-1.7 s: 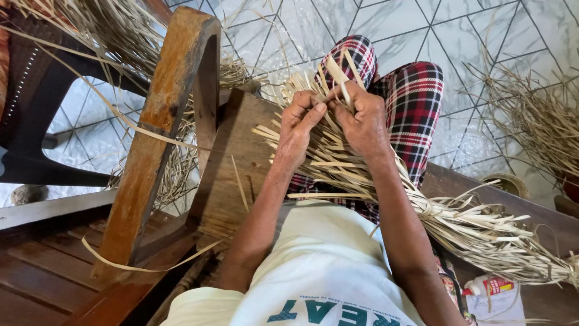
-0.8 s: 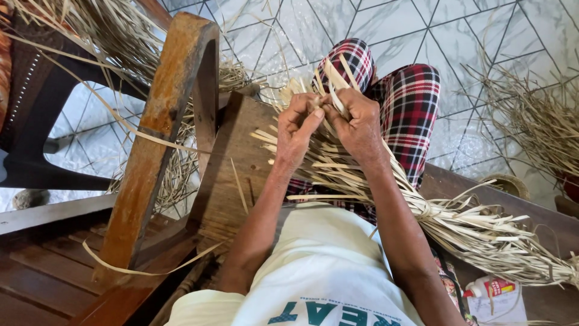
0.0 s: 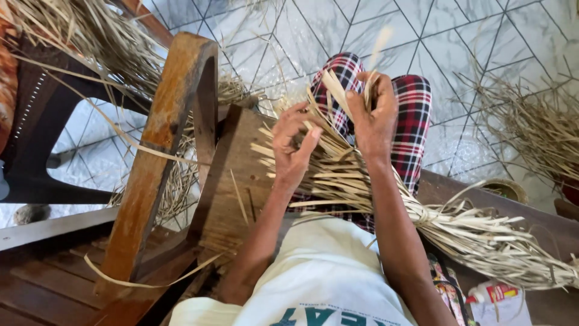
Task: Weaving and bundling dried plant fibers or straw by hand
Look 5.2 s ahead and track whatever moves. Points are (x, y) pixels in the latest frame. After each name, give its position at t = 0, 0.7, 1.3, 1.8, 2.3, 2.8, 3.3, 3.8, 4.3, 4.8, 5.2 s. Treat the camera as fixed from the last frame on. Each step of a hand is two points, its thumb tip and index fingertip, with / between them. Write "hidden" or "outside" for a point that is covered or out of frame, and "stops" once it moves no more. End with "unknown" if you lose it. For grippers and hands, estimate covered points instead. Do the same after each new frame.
left hand: (321, 127)/(320, 136) (346, 141)/(357, 137) (333, 112)/(330, 107) (336, 112)/(336, 107) (338, 111)/(340, 103) (332, 105)/(339, 104) (344, 114)/(343, 104) (337, 116)/(336, 104) (337, 115)/(341, 114) (337, 106)/(338, 111) (332, 105)/(333, 113)
right hand: (352, 92)/(357, 79) (340, 104)/(345, 103) (338, 117)/(349, 110) (344, 114)/(350, 108) (342, 117)/(348, 114) (347, 115)/(347, 108) (352, 116)/(351, 113) (352, 121)/(345, 116) (334, 115)/(342, 119) (350, 116)/(356, 115) (345, 115)/(347, 113)

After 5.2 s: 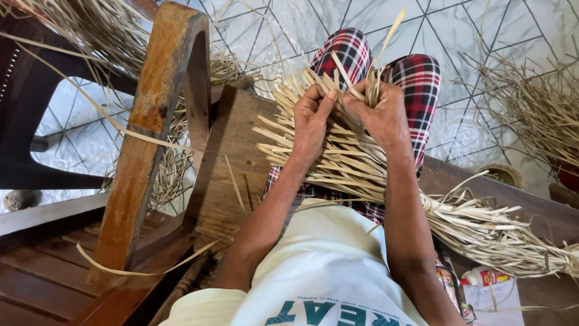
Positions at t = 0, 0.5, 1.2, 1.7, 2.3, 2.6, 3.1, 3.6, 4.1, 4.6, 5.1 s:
tied bundle of dried straw strips: (423, 208) (427, 209) (425, 207) (423, 206) (423, 208) (427, 210) (430, 212) (424, 208) (420, 210) (426, 212) (433, 215)
left hand: (334, 90)/(334, 99) (335, 91)/(343, 106) (348, 103)/(345, 102) (348, 101)/(347, 105) (338, 104)/(337, 103) (340, 104)/(340, 99) (334, 94)/(335, 97) (307, 103)/(317, 88) (279, 110)/(285, 102) (260, 112)/(268, 103) (293, 122)/(293, 108)
right hand: (347, 101)/(348, 99) (342, 101)/(342, 98) (355, 102)/(355, 100) (359, 97)/(358, 93) (350, 111)/(349, 115) (350, 107)/(353, 112) (352, 108)/(351, 109) (353, 104)/(355, 100) (340, 103)/(349, 94) (364, 94)/(364, 84) (358, 112)/(363, 111)

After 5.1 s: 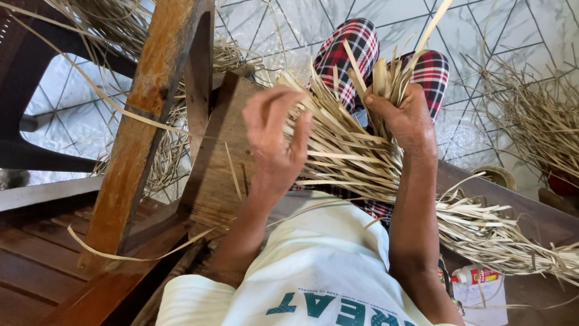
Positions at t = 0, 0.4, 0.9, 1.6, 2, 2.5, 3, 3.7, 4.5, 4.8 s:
left hand: (304, 107)/(304, 94) (384, 191)/(390, 171) (358, 103)/(339, 82) (362, 97)/(364, 104) (361, 100)/(355, 118) (364, 104)/(356, 116) (364, 125)/(367, 122) (347, 97)/(347, 109) (354, 108)/(352, 114) (359, 110)/(354, 113)
right hand: (369, 103)/(374, 102) (351, 118)/(363, 103) (365, 103)/(372, 93) (359, 112)/(367, 101) (357, 108)/(362, 96) (362, 105)/(361, 93) (368, 93)/(359, 88) (360, 120)/(364, 109) (364, 109)/(374, 113) (368, 105)/(366, 101)

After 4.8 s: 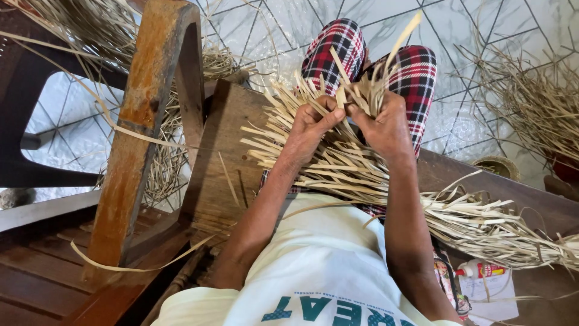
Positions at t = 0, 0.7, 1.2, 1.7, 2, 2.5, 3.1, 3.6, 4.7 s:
tied bundle of dried straw strips: (424, 206) (423, 207) (428, 205) (432, 206) (433, 206) (436, 206) (434, 207) (432, 205) (424, 195)
left hand: (343, 111)/(339, 115) (350, 137)/(345, 141) (328, 104)/(330, 89) (324, 93)/(333, 104) (351, 113)/(343, 112) (344, 106)/(343, 118) (345, 116)/(343, 119) (296, 106)/(300, 98) (279, 122)/(279, 108)
right hand: (352, 106)/(350, 102) (372, 87)/(363, 83) (354, 114)/(356, 103) (344, 119)/(350, 111) (350, 115)/(356, 109) (351, 115)/(352, 109) (362, 106)/(360, 93) (359, 111)/(361, 102) (383, 96)/(383, 87)

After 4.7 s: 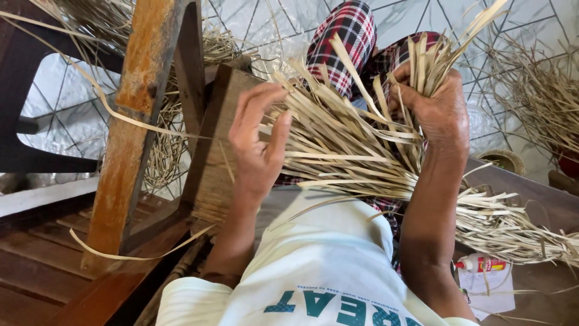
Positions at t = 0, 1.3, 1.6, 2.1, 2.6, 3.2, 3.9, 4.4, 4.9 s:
tied bundle of dried straw strips: (434, 192) (442, 195) (438, 195) (434, 188) (433, 185) (438, 184) (433, 185) (433, 186) (436, 178)
left hand: (285, 112)/(285, 97) (296, 102)/(300, 79) (284, 97)/(288, 72) (289, 101)/(291, 87) (307, 107)/(306, 89) (322, 116)/(324, 114) (302, 131)/(307, 124) (309, 133)/(312, 129) (319, 129)/(311, 102)
right hand: (395, 86)/(395, 76) (340, 161)/(391, 67) (358, 129)/(365, 90) (386, 102)/(393, 72) (393, 98)/(401, 65) (401, 91)/(407, 64) (401, 100)/(411, 65) (406, 95)/(413, 65) (437, 66)/(450, 59)

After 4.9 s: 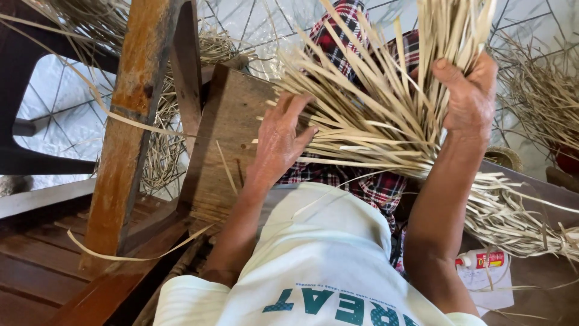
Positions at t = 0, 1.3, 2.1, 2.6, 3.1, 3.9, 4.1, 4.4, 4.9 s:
tied bundle of dried straw strips: (434, 172) (445, 168) (448, 167) (451, 166) (454, 167) (450, 167) (452, 167) (461, 163) (439, 153)
left hand: (318, 125)/(309, 98) (348, 114)/(341, 112) (311, 84)/(308, 86) (317, 79)/(311, 71) (374, 129)/(371, 138) (381, 98)/(379, 89) (375, 107)/(366, 102) (266, 114)/(281, 108) (340, 212)/(361, 181)
right hand: (434, 59)/(448, 53) (428, 60)/(451, 22) (434, 55)/(447, 28) (433, 52)/(436, 33) (440, 49)/(441, 37) (443, 46)/(455, 35) (442, 51)/(451, 53) (473, 105)/(464, 49) (397, 166)/(435, 114)

